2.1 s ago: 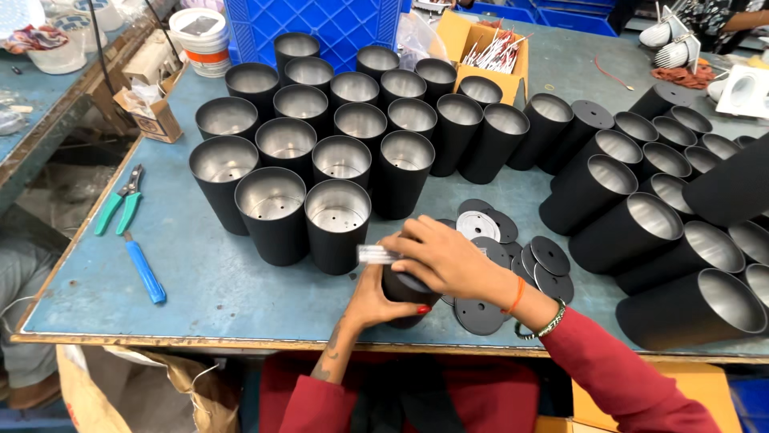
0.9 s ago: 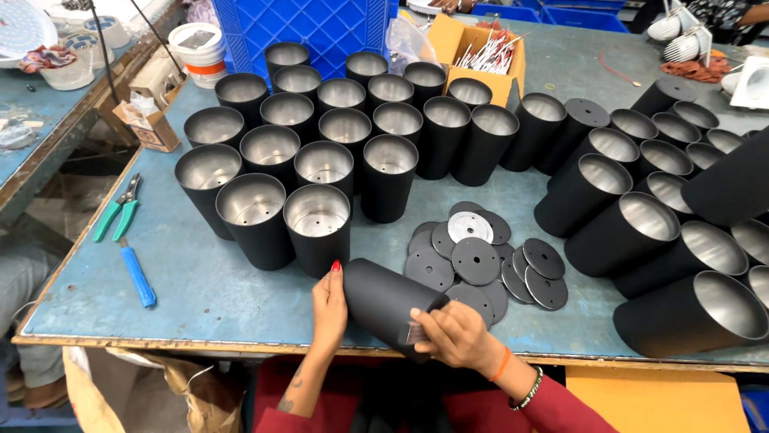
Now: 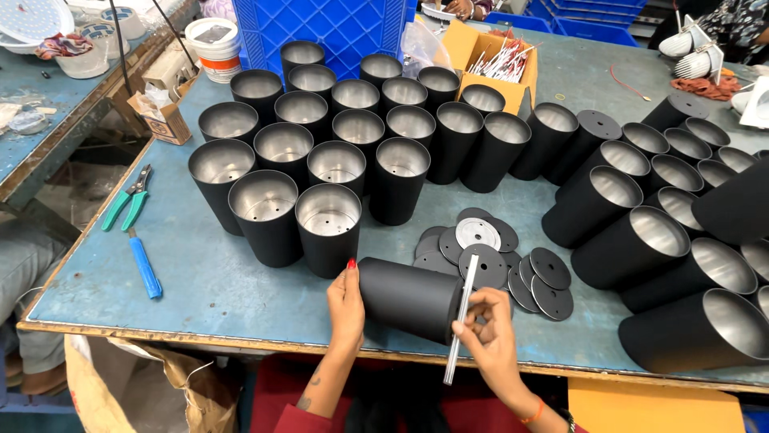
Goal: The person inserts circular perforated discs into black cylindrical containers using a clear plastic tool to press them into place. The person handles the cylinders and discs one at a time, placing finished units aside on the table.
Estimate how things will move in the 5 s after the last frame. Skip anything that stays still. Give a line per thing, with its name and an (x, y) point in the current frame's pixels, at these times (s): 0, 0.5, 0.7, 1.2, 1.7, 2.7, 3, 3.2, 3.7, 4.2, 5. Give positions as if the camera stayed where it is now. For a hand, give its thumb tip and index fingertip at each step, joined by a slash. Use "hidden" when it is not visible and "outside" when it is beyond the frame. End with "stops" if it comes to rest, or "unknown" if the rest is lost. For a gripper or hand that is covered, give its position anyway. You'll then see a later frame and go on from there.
clear plastic tool with pins: (461, 319) (454, 307) (455, 310) (461, 320) (470, 314) (521, 302) (523, 303) (526, 304) (526, 305) (524, 301) (522, 293)
black metal cylinder: (408, 298) (399, 291) (403, 291) (410, 298) (418, 300) (430, 279) (462, 186) (477, 160) (446, 165) stops
black metal cylinder: (328, 229) (328, 229) (328, 229) (328, 229) (328, 229) (328, 229) (328, 229) (328, 229) (328, 229) (361, 293) (340, 294)
black perforated disc: (458, 310) (443, 299) (445, 299) (455, 310) (457, 301) (461, 281) stops
left hand: (352, 266)/(368, 284) (344, 261)/(361, 272) (349, 256)/(363, 270) (352, 262)/(365, 282) (360, 264)/(372, 290) (424, 258)/(415, 274) (504, 198)/(476, 206) (516, 177)/(491, 183) (414, 211)/(406, 197) (323, 254)/(322, 265) (301, 273)/(304, 282)
right hand: (456, 325)/(468, 296) (447, 318)/(455, 272) (446, 317)/(455, 272) (467, 337)/(454, 330) (464, 329)/(474, 288) (516, 312)/(513, 298) (515, 312)/(516, 296) (515, 314)/(515, 300) (516, 308)/(520, 289) (512, 307)/(514, 291) (511, 297)/(510, 282)

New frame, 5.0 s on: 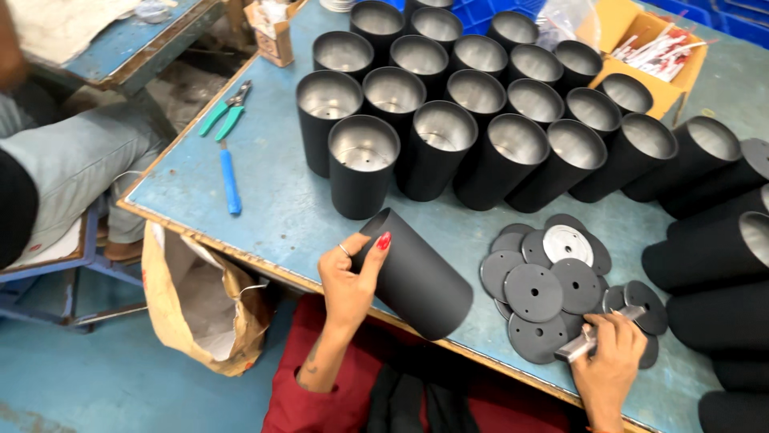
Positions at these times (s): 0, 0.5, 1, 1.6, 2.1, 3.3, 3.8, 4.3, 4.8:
clear plastic tool with pins: (598, 333) (599, 331) (600, 351) (604, 351) (606, 350) (600, 373) (444, 328) stops
black metal cylinder: (415, 274) (389, 267) (424, 286) (423, 277) (425, 279) (426, 280) (425, 279) stops
left hand: (385, 242)/(384, 251) (355, 223)/(356, 236) (398, 299)/(404, 292) (432, 294)/(385, 272) (389, 282)/(385, 278) (399, 272)/(383, 277) (386, 282)/(372, 268) (380, 285)/(378, 284) (382, 284)/(373, 292)
right hand: (583, 332)/(588, 317) (585, 328)/(600, 321) (584, 337)/(600, 330) (589, 334)/(606, 331) (589, 332)/(607, 331) (597, 345)/(604, 342) (446, 311)/(447, 281) stops

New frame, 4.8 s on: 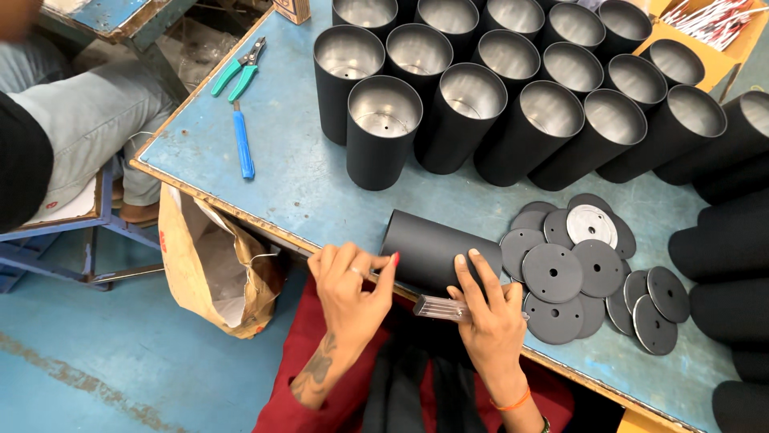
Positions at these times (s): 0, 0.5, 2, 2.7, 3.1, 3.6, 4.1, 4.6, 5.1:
clear plastic tool with pins: (457, 310) (455, 310) (458, 306) (486, 305) (480, 319) (560, 316) (673, 336) (681, 333) (688, 331)
black metal cylinder: (440, 250) (437, 254) (441, 247) (313, 165) (273, 66) (292, 75) stops
black metal cylinder: (727, 138) (727, 138) (727, 138) (727, 138) (727, 138) (727, 138) (727, 138) (716, 146) outside
left hand: (393, 258)/(383, 266) (386, 288)/(380, 294) (422, 245)/(403, 247) (327, 157)/(304, 144) (295, 72)/(296, 53) (378, 57)/(381, 62) (695, 230)/(742, 188) (702, 180)/(724, 163) outside/(764, 174)
right hand: (451, 287)/(457, 258) (453, 287)/(458, 258) (453, 284)/(457, 256) (503, 308)/(503, 278) (491, 302)/(495, 287) (544, 316)/(594, 293) (671, 360)/(705, 345) (675, 356)/(720, 348) (675, 356)/(721, 350)

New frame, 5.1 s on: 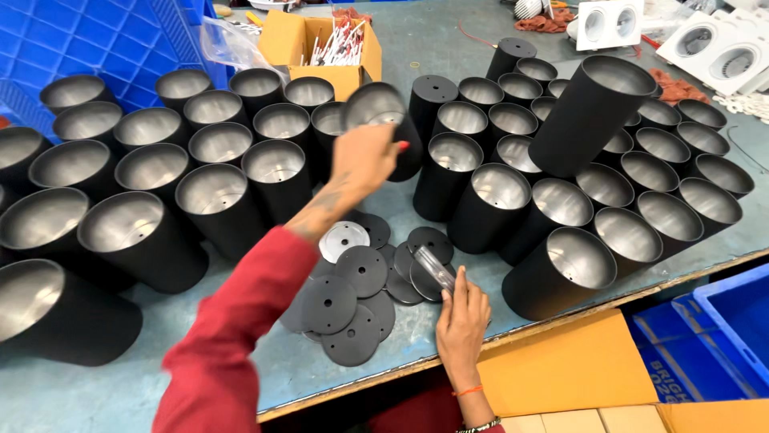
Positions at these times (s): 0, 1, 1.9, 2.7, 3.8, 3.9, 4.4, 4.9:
clear plastic tool with pins: (437, 269) (314, 360) (332, 377) (323, 391) (328, 377) (323, 377) (318, 366) (272, 372)
black metal cylinder: (384, 126) (258, 368) (278, 371) (272, 376) (263, 380) (258, 388) (252, 384) (229, 375)
left hand: (402, 145)/(388, 135) (181, 369)/(202, 370) (217, 371)/(234, 381) (205, 379)/(226, 387) (195, 383)/(222, 389) (185, 377)/(211, 391) (167, 382)/(199, 389) (159, 355)/(187, 379)
right hand: (444, 294)/(461, 267) (305, 374)/(307, 345) (326, 370)/(334, 328) (316, 387)/(321, 341) (324, 371)/(331, 329) (317, 375)/(323, 325) (311, 346)/(314, 319) (269, 360)/(279, 321)

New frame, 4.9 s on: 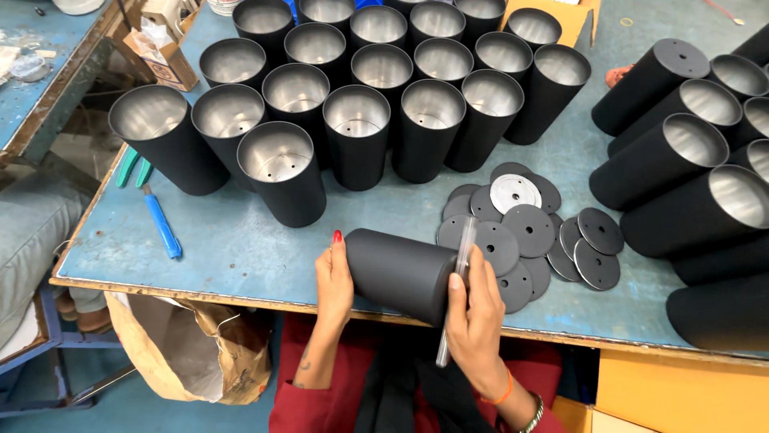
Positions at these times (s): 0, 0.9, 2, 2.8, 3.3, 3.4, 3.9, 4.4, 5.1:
clear plastic tool with pins: (457, 289) (408, 280) (462, 283) (452, 264) (491, 248) (519, 230) (516, 208) (570, 257) (570, 262)
black metal cylinder: (399, 275) (385, 264) (397, 257) (395, 250) (389, 237) (388, 233) (396, 234) (382, 234) (228, 204)
black perforated disc: (446, 289) hidden (444, 274) (438, 262) hidden hidden hidden (527, 222) (527, 222)
left hand: (337, 236)/(350, 264) (340, 215)/(353, 242) (344, 222)/(361, 243) (335, 219)/(348, 245) (329, 223)/(347, 241) (327, 225)/(347, 241) (331, 226)/(352, 242) (326, 225)/(339, 235) (208, 245)/(202, 215)
right hand: (459, 277)/(472, 247) (404, 296)/(415, 260) (455, 300)/(466, 252) (455, 281)/(467, 251) (481, 264)/(472, 254) (510, 239)/(507, 222) (534, 222)/(525, 183) (561, 266)/(580, 242) (562, 268)/(577, 247)

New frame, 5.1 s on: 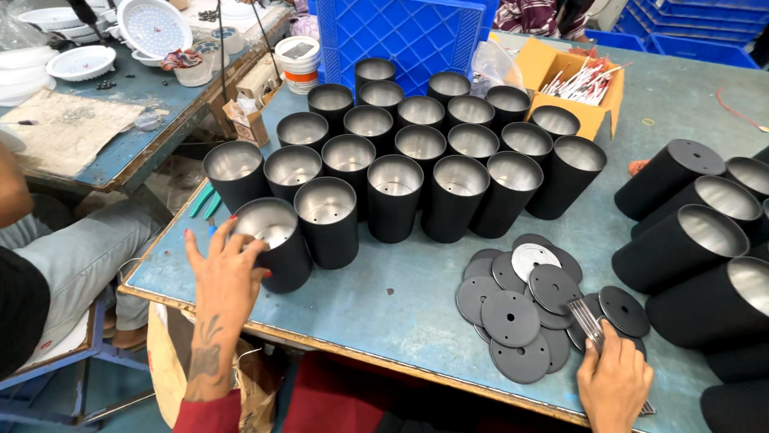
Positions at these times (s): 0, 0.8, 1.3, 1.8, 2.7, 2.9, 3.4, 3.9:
clear plastic tool with pins: (597, 338) (595, 341) (600, 338) (610, 332) (612, 326) (621, 331) (553, 357) (493, 359)
black metal cylinder: (274, 244) (274, 223) stops
black metal cylinder: (679, 247) (679, 247) (679, 247) (679, 247) (548, 238) (437, 309) (421, 328) (423, 337)
blue utility knife: (213, 231) (208, 245) (213, 260) stops
left hand: (263, 273)/(265, 247) (237, 273)/(214, 251) (223, 277)/(214, 257) (608, 278)/(632, 253) (528, 212)/(523, 217) (398, 267)/(405, 268) (375, 299)/(386, 306) (379, 299)/(388, 311)
right hand: (589, 344)/(605, 323) (586, 346)/(601, 325) (600, 353)/(610, 328) (611, 348)/(633, 325) (616, 346)/(631, 329) (623, 353)/(638, 334) (543, 367)/(545, 340) (486, 363)/(495, 332)

